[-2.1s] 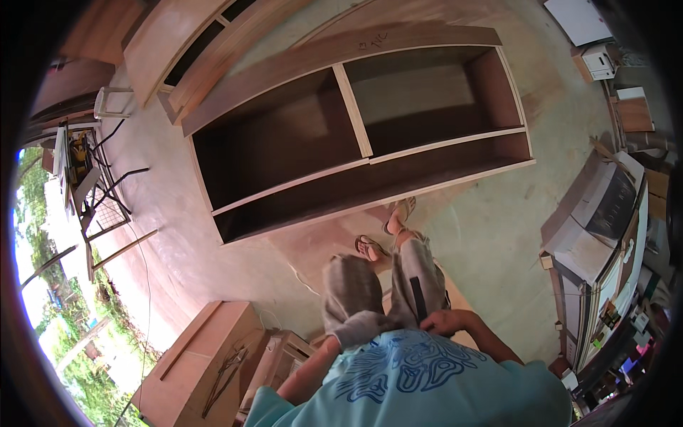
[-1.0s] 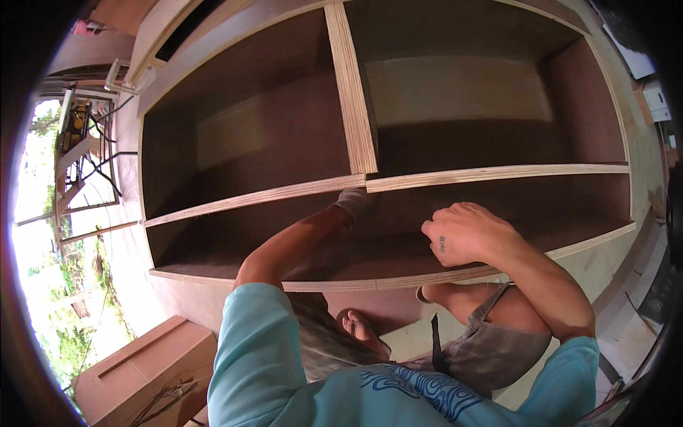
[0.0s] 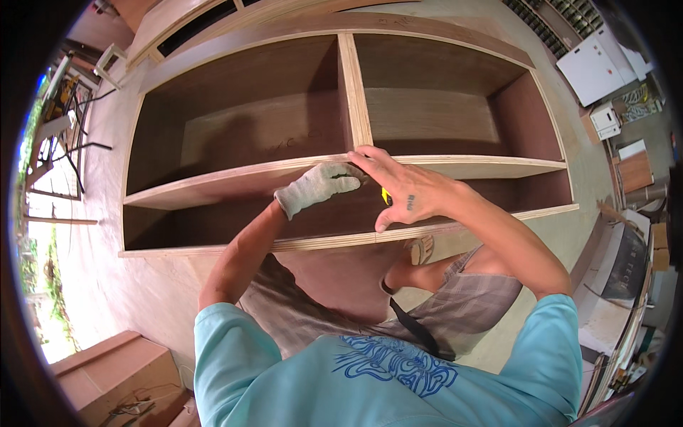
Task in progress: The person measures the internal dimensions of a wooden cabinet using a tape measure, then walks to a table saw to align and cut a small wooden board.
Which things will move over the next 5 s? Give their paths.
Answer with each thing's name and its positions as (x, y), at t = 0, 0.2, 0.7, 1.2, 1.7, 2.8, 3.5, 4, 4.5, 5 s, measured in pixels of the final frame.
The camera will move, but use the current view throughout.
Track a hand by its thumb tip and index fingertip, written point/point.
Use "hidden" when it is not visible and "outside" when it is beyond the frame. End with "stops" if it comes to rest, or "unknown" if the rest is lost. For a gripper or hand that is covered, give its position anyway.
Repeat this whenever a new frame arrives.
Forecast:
yellow and black tape measure: (386, 196) (372, 203) (400, 186) (426, 171) (449, 157) (377, 133) (398, 190) (392, 178) (420, 118) (386, 175)
left hand: (349, 189)/(357, 178) (352, 187)/(357, 170) (353, 192)/(359, 178) (350, 193)/(357, 183) (353, 196)/(349, 193) (343, 206)/(359, 194) (361, 197)/(358, 184) (348, 194)/(347, 192) (334, 204)/(323, 201) (341, 208)/(349, 192)
right hand: (382, 231)/(355, 158) (369, 229)/(337, 163) (350, 226)/(330, 162) (348, 227)/(333, 167) (453, 162)/(446, 152) (367, 136)/(383, 129) (384, 185)/(383, 178) (388, 189)/(390, 177) (558, 64)/(566, 66) (376, 137)/(378, 144)

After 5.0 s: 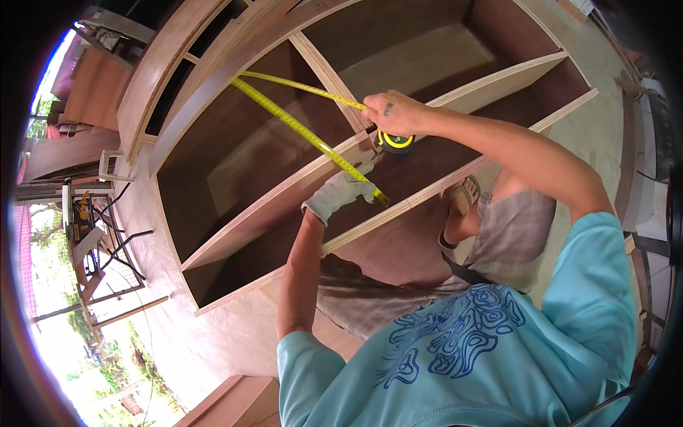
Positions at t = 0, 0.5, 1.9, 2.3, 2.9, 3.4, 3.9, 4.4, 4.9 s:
yellow and black tape measure: (396, 141) (403, 150) (403, 151) (399, 154) (409, 143) (462, 108) (479, 106) (480, 111) (485, 108)
left hand: (370, 189)/(373, 171) (348, 184)/(358, 181) (335, 169)/(339, 164) (308, 175)/(311, 173) (345, 166)/(346, 167) (364, 158)/(367, 161) (373, 157)/(376, 163) (376, 153)/(380, 164) (378, 154)/(382, 168)
right hand: (366, 112)/(373, 118) (364, 134)/(372, 140) (369, 133)/(377, 140) (367, 132)/(376, 137) (376, 121)/(381, 129) (432, 82)/(438, 92) (449, 78)/(454, 87) (446, 82)/(455, 86) (454, 74)/(459, 81)

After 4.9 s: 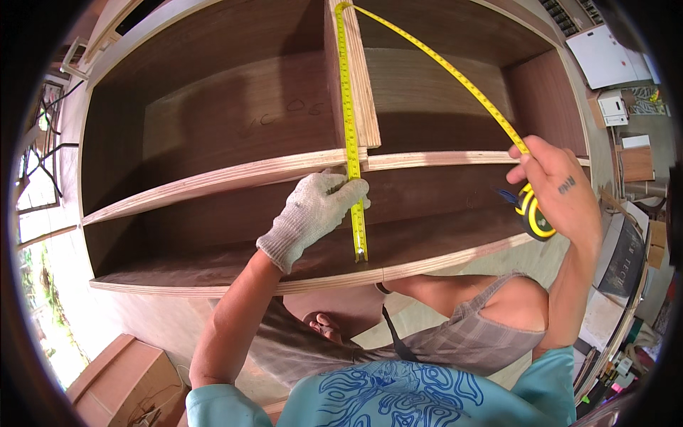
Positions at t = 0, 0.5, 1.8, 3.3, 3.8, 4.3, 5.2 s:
yellow and black tape measure: (537, 213) (537, 217) (553, 227) (560, 234) stops
left hand: (366, 185)/(360, 200) (361, 195)/(358, 205) (364, 194)/(357, 205) (365, 197)/(364, 216) (367, 204)/(361, 216) (366, 215)/(360, 213) (368, 216)/(363, 217)
right hand: (529, 153)/(521, 158) (532, 160)/(525, 160) (571, 172)/(559, 164) (572, 188)/(564, 181) (574, 185)/(567, 181) (569, 183)/(561, 178) (565, 178)/(556, 172)

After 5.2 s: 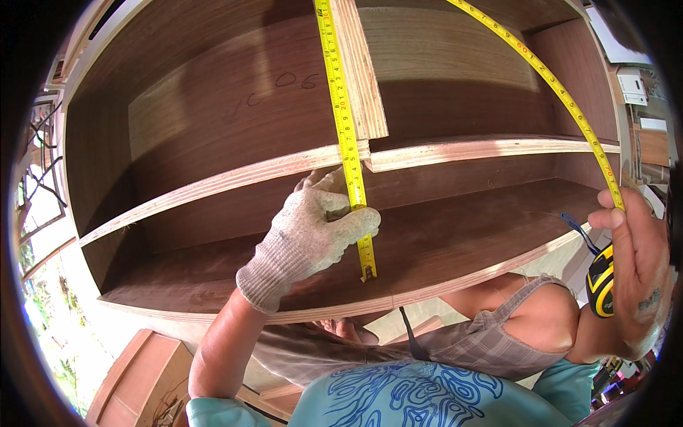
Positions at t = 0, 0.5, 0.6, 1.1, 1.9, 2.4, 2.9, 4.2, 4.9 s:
yellow and black tape measure: (603, 282) (601, 283) (602, 283) (603, 242) (458, 347) hidden hidden hidden hidden
left hand: (374, 225)/(368, 222) (377, 223)/(373, 222) (377, 222)/(372, 222) (368, 211)/(350, 211) (183, 190)/(145, 145) (298, 184)/(257, 116) (366, 162)/(325, 132) (353, 146)/(314, 133) (355, 147)/(317, 133)
right hand: (625, 208)/(611, 189) (623, 208)/(610, 193) (623, 209)/(610, 196) (617, 164)/(610, 169) (466, 364)/(483, 349) (424, 378)/(437, 363) (423, 381)/(441, 371) (388, 321)/(398, 315) (390, 320)/(399, 313)

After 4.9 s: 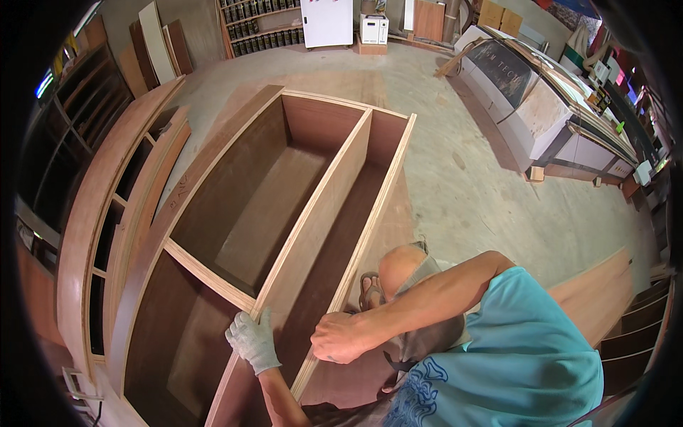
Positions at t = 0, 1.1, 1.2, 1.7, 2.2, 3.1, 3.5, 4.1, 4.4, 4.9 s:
yellow and black tape measure: hidden hidden hidden hidden (372, 337) (363, 334) (365, 337) (358, 340) (355, 341) (350, 344)
left hand: (266, 312)/(249, 321) (271, 308)/(255, 317) (269, 309)/(252, 318) (268, 309)/(242, 310) (259, 309)/(250, 290) (272, 302)/(243, 293) (264, 307)/(240, 297) (268, 309)/(242, 296) (262, 311)/(254, 291) (261, 313)/(247, 296)
right hand: (335, 355)/(337, 348) (345, 348)/(348, 342) (344, 347)/(348, 343) (345, 341)/(347, 342) (342, 339)/(346, 335) (330, 338)/(337, 330) (333, 340)/(338, 337) (339, 338)/(341, 334) (339, 342)/(338, 337) (329, 345)/(327, 340)

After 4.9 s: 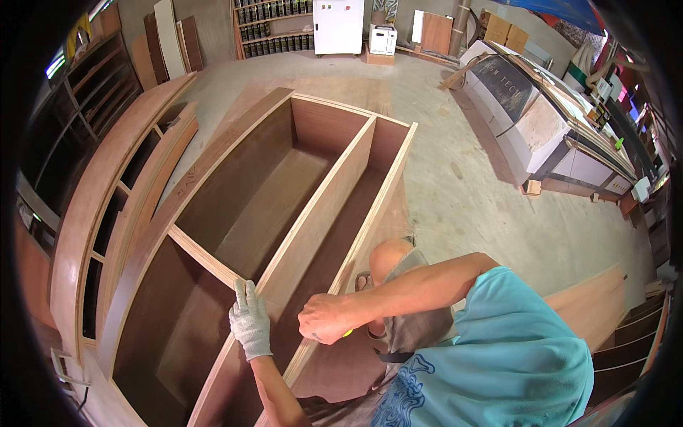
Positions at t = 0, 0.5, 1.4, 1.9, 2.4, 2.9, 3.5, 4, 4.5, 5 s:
yellow and black tape measure: (346, 332) (344, 330) (353, 326) (353, 324) (352, 325) (354, 323) (351, 325) (351, 326) (353, 323) (355, 321)
right hand: (325, 332)/(324, 327) (325, 332)/(323, 327) (332, 323)/(334, 319) (332, 321)/(334, 318) (331, 321)/(333, 319) (327, 321)/(333, 317) (327, 322)/(332, 319) (329, 327)/(329, 323) (329, 324)/(331, 320) (324, 321)/(333, 315)

